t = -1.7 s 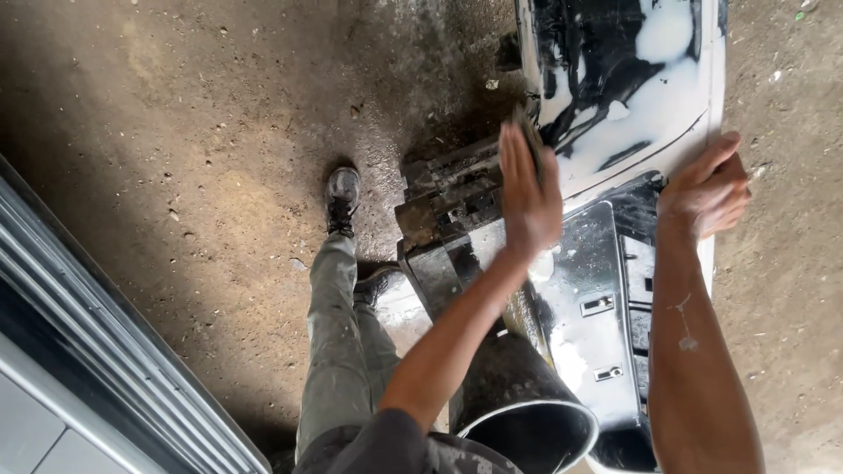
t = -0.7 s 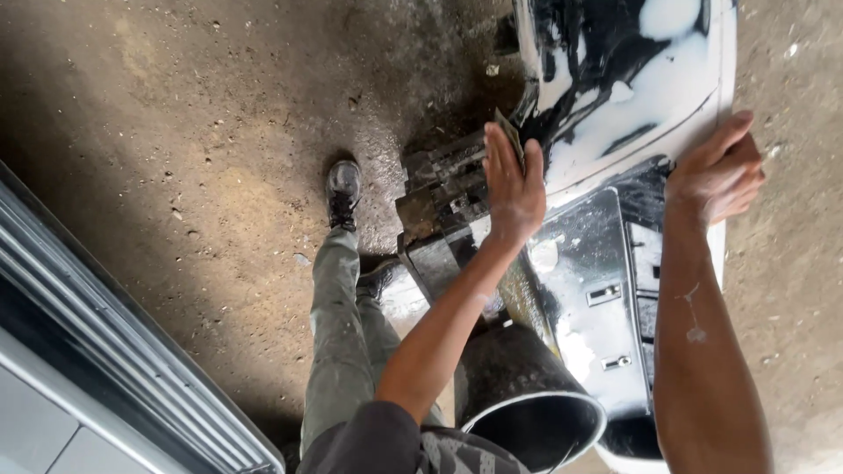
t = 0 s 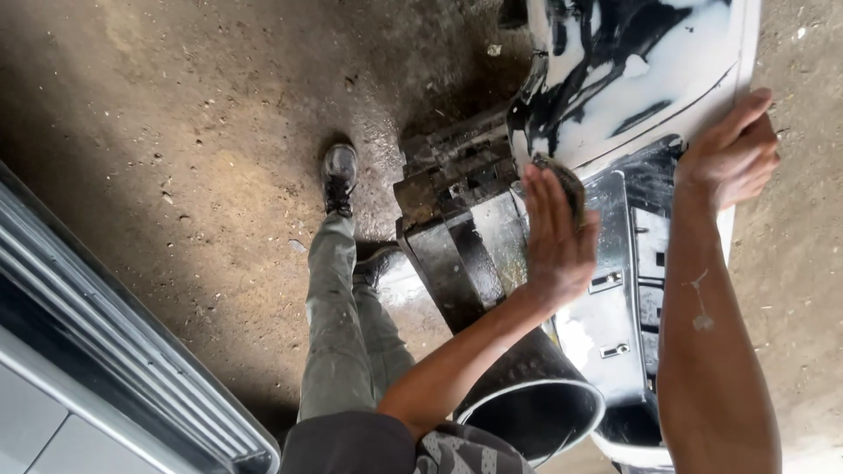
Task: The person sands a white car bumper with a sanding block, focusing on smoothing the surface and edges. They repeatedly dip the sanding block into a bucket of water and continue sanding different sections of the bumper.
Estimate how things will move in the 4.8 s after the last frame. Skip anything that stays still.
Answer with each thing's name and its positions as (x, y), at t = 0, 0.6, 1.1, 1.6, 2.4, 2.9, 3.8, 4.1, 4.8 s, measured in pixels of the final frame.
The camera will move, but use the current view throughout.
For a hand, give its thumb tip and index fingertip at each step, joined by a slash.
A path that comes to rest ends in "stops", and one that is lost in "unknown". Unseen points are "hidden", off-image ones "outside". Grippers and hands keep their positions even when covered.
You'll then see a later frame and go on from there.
sanding block wrapped in sandpaper: (566, 192) (534, 139) (560, 198) (537, 150) (530, 182) (523, 122) (546, 200) (546, 205) (559, 128)
left hand: (603, 219)/(560, 179) (561, 162)/(552, 145) (582, 207)/(542, 170) (554, 145)/(512, 116) (561, 207)/(518, 155) (562, 134)/(504, 111) (560, 212)/(529, 176) (566, 223)/(524, 185) (588, 138)/(544, 83)
right hand: (767, 100)/(733, 120) (761, 113)/(741, 129) (766, 114)/(743, 123) (766, 112)/(735, 127) (763, 118)/(755, 132) (770, 107)/(745, 126) (768, 116)/(753, 127) (769, 135)/(780, 148) (771, 109)/(730, 131)

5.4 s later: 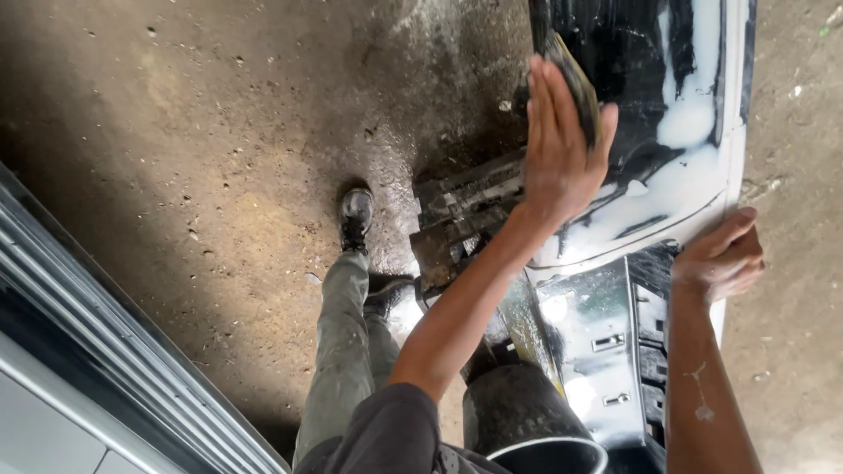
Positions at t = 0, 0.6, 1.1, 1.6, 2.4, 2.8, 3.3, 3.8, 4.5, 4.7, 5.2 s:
sanding block wrapped in sandpaper: (574, 90) (583, 184) (585, 77) (594, 149) (569, 140) (558, 106) (570, 178) (558, 138) (552, 132) (538, 144) (562, 199)
left hand: (611, 118)/(547, 66) (604, 208)/(571, 151) (619, 125)/(561, 77) (619, 178)/(576, 119) (592, 162)/(593, 140) (578, 109)/(553, 83) (594, 192)/(543, 154) (589, 159)/(539, 126) (580, 144)/(541, 98) (565, 151)/(525, 100) (584, 213)/(553, 165)

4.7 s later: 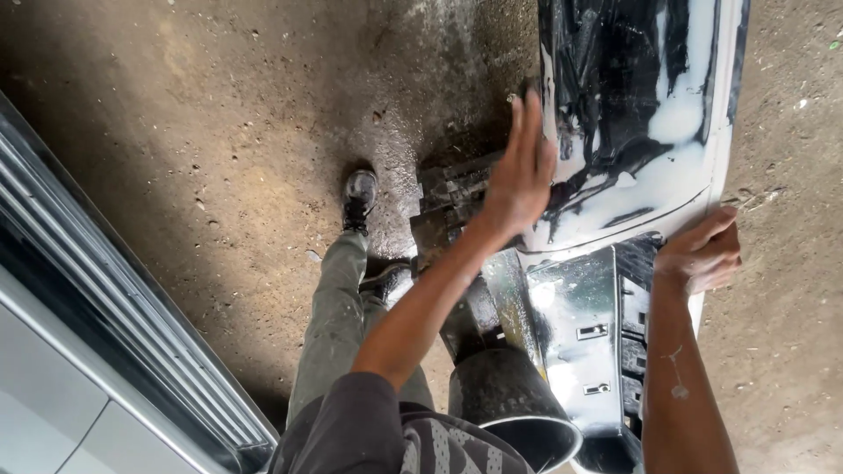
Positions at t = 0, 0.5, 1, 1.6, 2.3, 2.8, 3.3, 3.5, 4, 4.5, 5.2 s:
sanding block wrapped in sandpaper: (539, 132) (558, 186) (569, 164) (578, 100) (565, 149) (566, 134) (567, 188) (564, 58) (574, 93) (584, 160) (560, 170)
left hand: (563, 139)/(530, 89) (577, 199)/(552, 153) (587, 185)/(564, 133) (596, 107)/(566, 53) (575, 147)/(544, 120) (588, 148)/(562, 110) (582, 190)/(554, 151) (586, 75)/(542, 33) (595, 101)/(563, 52) (597, 172)/(568, 124) (573, 179)/(542, 140)
right hand: (731, 213)/(711, 220) (736, 209)/(699, 217) (732, 212)/(706, 222) (736, 207)/(706, 211) (734, 213)/(695, 222) (736, 217)/(699, 234) (735, 210)/(696, 231) (733, 218)/(700, 227) (734, 218)/(697, 227) (735, 215)/(696, 229) (734, 213)/(696, 221)

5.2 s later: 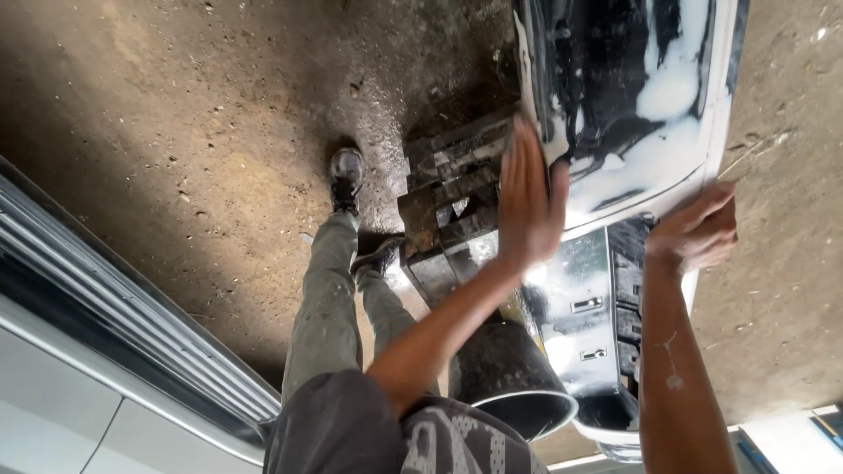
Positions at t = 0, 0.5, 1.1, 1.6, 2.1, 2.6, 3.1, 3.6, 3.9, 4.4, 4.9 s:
sanding block wrapped in sandpaper: (541, 155) (553, 150) (542, 166) (537, 157) (531, 118) (552, 151) (540, 71) (566, 77) outside (552, 138) (547, 115)
left hand: (555, 165)/(521, 123) (577, 183)/(549, 137) (568, 193)/(533, 145) (557, 175)/(529, 128) (543, 133)/(506, 96) (573, 168)/(550, 116) (567, 97)/(515, 43) (582, 123)/(545, 57) (614, 45)/outside (584, 145)/(538, 97) (571, 134)/(523, 85)
right hand: (733, 187)/(693, 193) (726, 193)/(702, 191) (737, 183)/(699, 192) (733, 182)/(695, 192) (733, 187)/(698, 193) (737, 184)/(702, 190) (733, 193)/(696, 204) (732, 196)/(699, 200) (734, 185)/(699, 192) (726, 184)/(705, 192) (742, 187)/(712, 188)

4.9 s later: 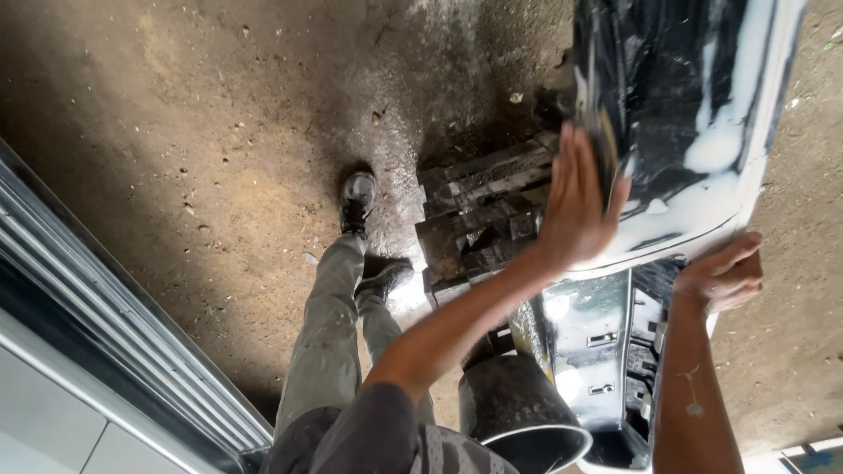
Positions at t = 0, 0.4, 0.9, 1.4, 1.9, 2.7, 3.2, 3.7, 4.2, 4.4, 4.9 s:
sanding block wrapped in sandpaper: (599, 158) (594, 199) (581, 29) (601, 182) (599, 74) (534, 269) (567, 388) (702, 258) (628, 248) (715, 205) (686, 219)
left hand: (620, 177)/(579, 130) (604, 228)/(579, 177) (604, 38)/outside (624, 224)/(605, 166) (626, 141)/(632, 117) (528, 284)/(522, 275) (570, 382)/(539, 363) (783, 144)/(814, 99) (805, 117)/(782, 80) (819, 112)/(791, 79) (818, 121)/(794, 87)
right hand: (763, 234)/(727, 234) (762, 240)/(733, 246) (756, 237)/(744, 245) (761, 234)/(750, 248) (759, 233)/(720, 235) (678, 300)/(677, 293) (574, 411)/(577, 376) (663, 267)/(750, 257) (620, 235)/(668, 246) (705, 189)/(753, 212) (675, 201)/(722, 223)

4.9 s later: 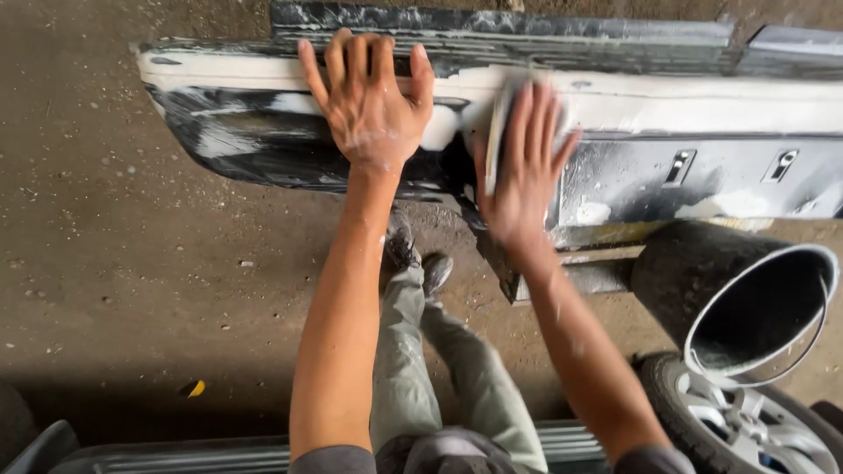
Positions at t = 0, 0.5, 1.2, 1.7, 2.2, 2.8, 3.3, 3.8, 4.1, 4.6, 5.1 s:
sanding block wrapped in sandpaper: (508, 132) (504, 232) (502, 194) (513, 215) (503, 131) (491, 211) (501, 222) (495, 212) (509, 220) (534, 173) (527, 161)
left hand: (421, 51)/(391, 49) (409, 43)/(384, 42) (418, 45)/(390, 58) (415, 41)/(388, 51) (413, 43)/(389, 56) (427, 43)/(405, 43) (434, 57)/(419, 49) (431, 46)/(427, 14) (437, 57)/(434, 18) (463, 46)/(439, 55) (493, 38)/(455, 48)
right hand: (484, 138)/(534, 90) (481, 218)/(526, 183) (489, 199)/(540, 170) (493, 196)/(539, 171) (487, 133)/(541, 99) (489, 237)/(514, 177) (482, 208)/(537, 189) (496, 195)/(538, 201) (505, 208)/(552, 206) (518, 162)/(573, 163) (501, 138)/(570, 159)

